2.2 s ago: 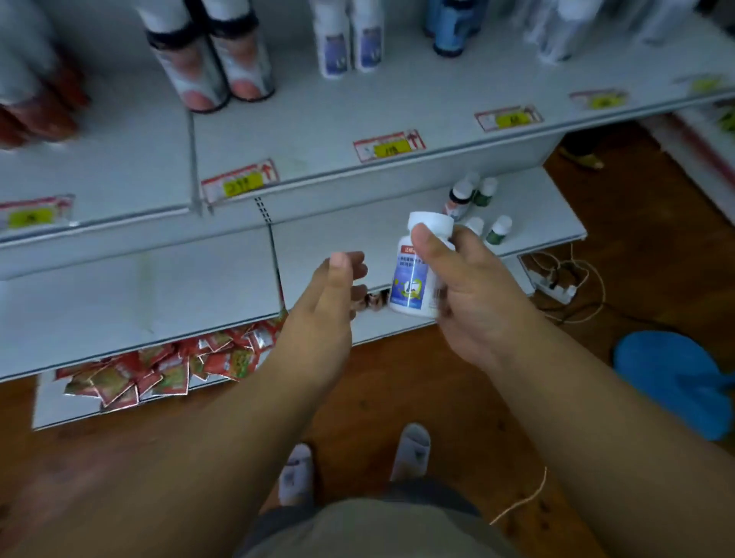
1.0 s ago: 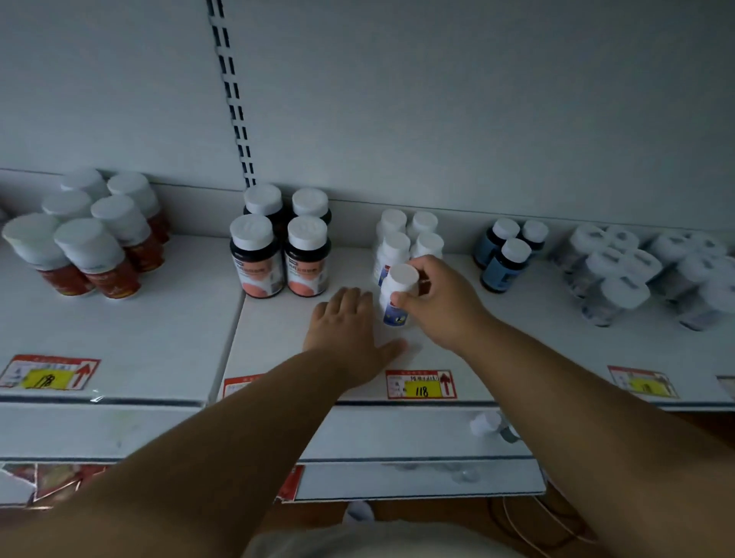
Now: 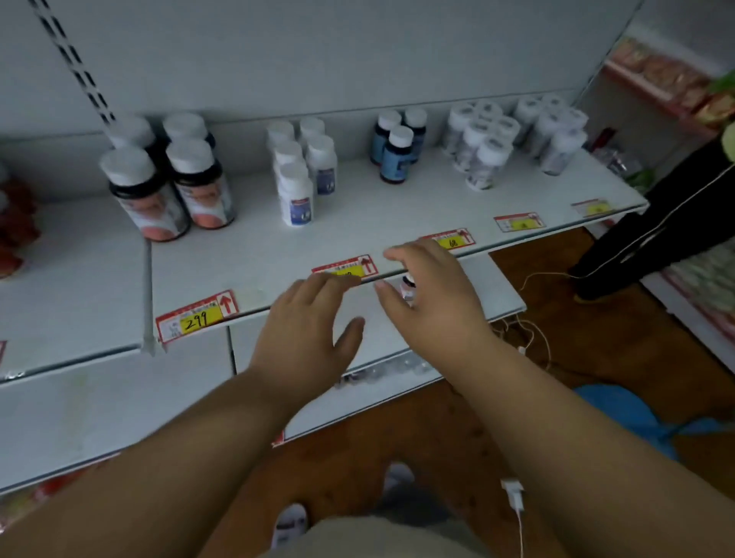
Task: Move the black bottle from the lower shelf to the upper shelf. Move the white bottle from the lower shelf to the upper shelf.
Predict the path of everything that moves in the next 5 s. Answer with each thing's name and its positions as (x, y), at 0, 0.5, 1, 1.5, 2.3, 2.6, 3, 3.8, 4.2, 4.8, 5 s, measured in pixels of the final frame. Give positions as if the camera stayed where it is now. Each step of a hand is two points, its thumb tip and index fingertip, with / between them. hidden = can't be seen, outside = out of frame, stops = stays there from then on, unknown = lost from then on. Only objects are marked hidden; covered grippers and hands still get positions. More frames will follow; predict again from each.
black bottle with orange and white label: (413, 280) (413, 280) (413, 280) (407, 275) (452, 349) (312, 334) (173, 255) (142, 222) stops
left hand: (367, 319)/(361, 279) (440, 343)/(433, 313) (396, 302)/(395, 283) (383, 288)/(385, 277) (425, 379)/(400, 345) (216, 405)/(239, 337) (104, 299)/(110, 260) (145, 274)/(127, 236) (140, 335)/(137, 283) (444, 373)/(444, 330) (450, 347)/(447, 316)
right hand: (384, 278)/(391, 251) (458, 318)/(464, 300) (407, 285)/(420, 270) (404, 273)/(418, 257) (478, 316)/(432, 317) (310, 284)/(285, 288) (90, 228)/(157, 203) (111, 236)/(133, 183) (178, 283)/(208, 228) (471, 335)/(488, 294) (471, 326)/(484, 301)

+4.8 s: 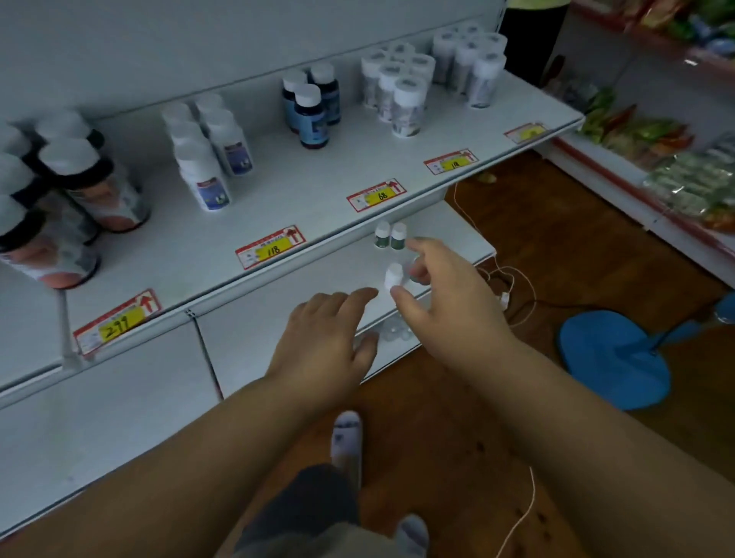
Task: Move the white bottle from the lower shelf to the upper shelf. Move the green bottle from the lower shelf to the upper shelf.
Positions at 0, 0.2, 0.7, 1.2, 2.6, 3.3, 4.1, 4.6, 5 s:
white bottle with blue label: (394, 276) (394, 276) (394, 276) (399, 297) (250, 161) stops
green-label bottle with white cap: (418, 267) (418, 267) (418, 267) (418, 267) (418, 267) (418, 267) (418, 267) (424, 283) (431, 304)
left hand: (379, 326)/(374, 284) (399, 302)/(393, 273) (382, 292)/(377, 271) (370, 287)/(364, 283) (242, 182)/(188, 129) (258, 226)/(225, 167) (423, 298)/(415, 266) (402, 294)/(396, 271) (418, 290)/(410, 289)
right hand: (394, 283)/(407, 238) (413, 277)/(424, 250) (379, 277)/(400, 257) (403, 282)/(396, 282) (241, 168)/(238, 137) (265, 184)/(264, 135) (438, 275)/(442, 259) (403, 270)/(420, 250) (430, 273)/(425, 283)

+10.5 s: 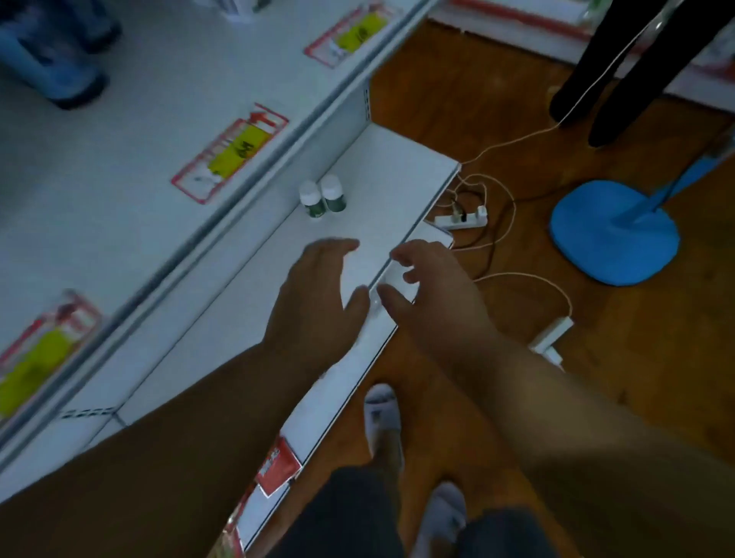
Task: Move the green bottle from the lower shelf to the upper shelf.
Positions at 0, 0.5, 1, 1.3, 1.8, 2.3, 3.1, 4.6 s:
green-label bottle with white cap: (333, 193) (333, 193) (357, 209) (410, 242) hidden hidden hidden hidden
left hand: (367, 285)/(354, 242) (343, 233)/(333, 212) (342, 221)/(328, 213) (400, 249)/(377, 241) unknown
right hand: (377, 285)/(387, 250) (351, 213)/(362, 190) (343, 216)/(355, 205) (403, 212)/(396, 223) unknown

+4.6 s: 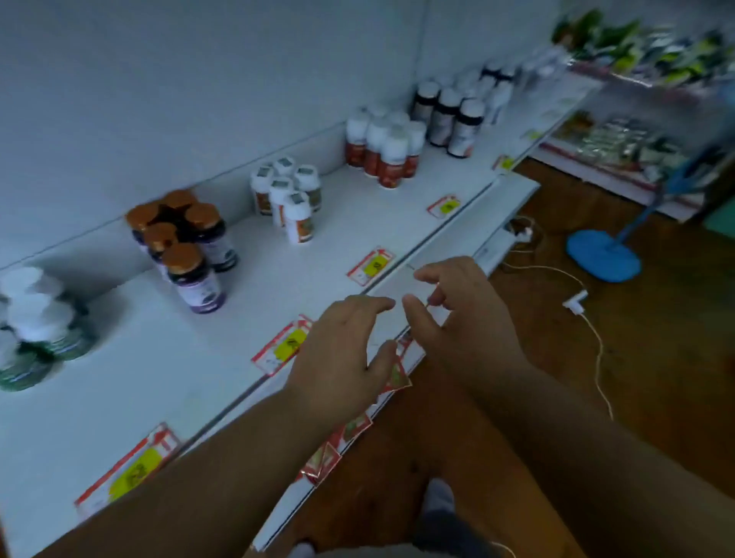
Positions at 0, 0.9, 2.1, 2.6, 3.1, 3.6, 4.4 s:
green-label bottle with white cap: (484, 181) (484, 181) (482, 177) (568, 169) (608, 93) (536, 171) (48, 404)
left hand: (398, 338)/(396, 299) (596, 199)/(592, 183) (484, 188)/(481, 179) (574, 153)/(556, 164) (627, 98)/(576, 109) (604, 162)/(499, 197) (132, 412)/(25, 416)
right hand: (403, 299)/(414, 275) (622, 177)/(624, 167) (480, 179)/(483, 176) (571, 154)/(565, 163) (603, 73)/(601, 82) (558, 137)/(511, 152) (6, 412)/(10, 371)

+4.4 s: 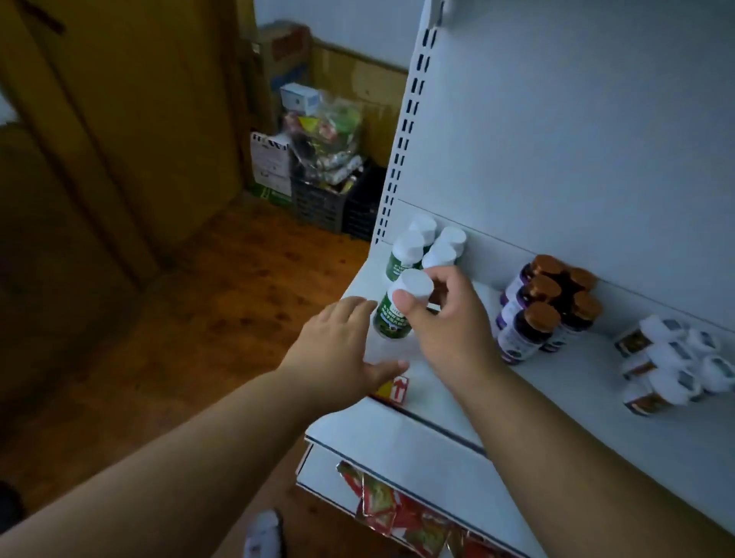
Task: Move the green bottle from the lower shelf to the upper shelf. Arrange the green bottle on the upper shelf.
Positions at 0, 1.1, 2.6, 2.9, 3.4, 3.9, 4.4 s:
green-label bottle with white cap: (401, 304) (398, 280) stops
left hand: (414, 356)/(383, 293) (385, 321)/(378, 270) (374, 430)/(423, 361) (373, 361)/(402, 303) (389, 264)/(380, 232) (403, 225)/(415, 249) (404, 229)/(415, 245)
right hand: (393, 289)/(415, 274) (382, 289)/(421, 265) (424, 465)/(503, 458) (409, 376)/(464, 364) (450, 281)/(462, 289) (470, 226)/(457, 262) (459, 241)/(462, 249)

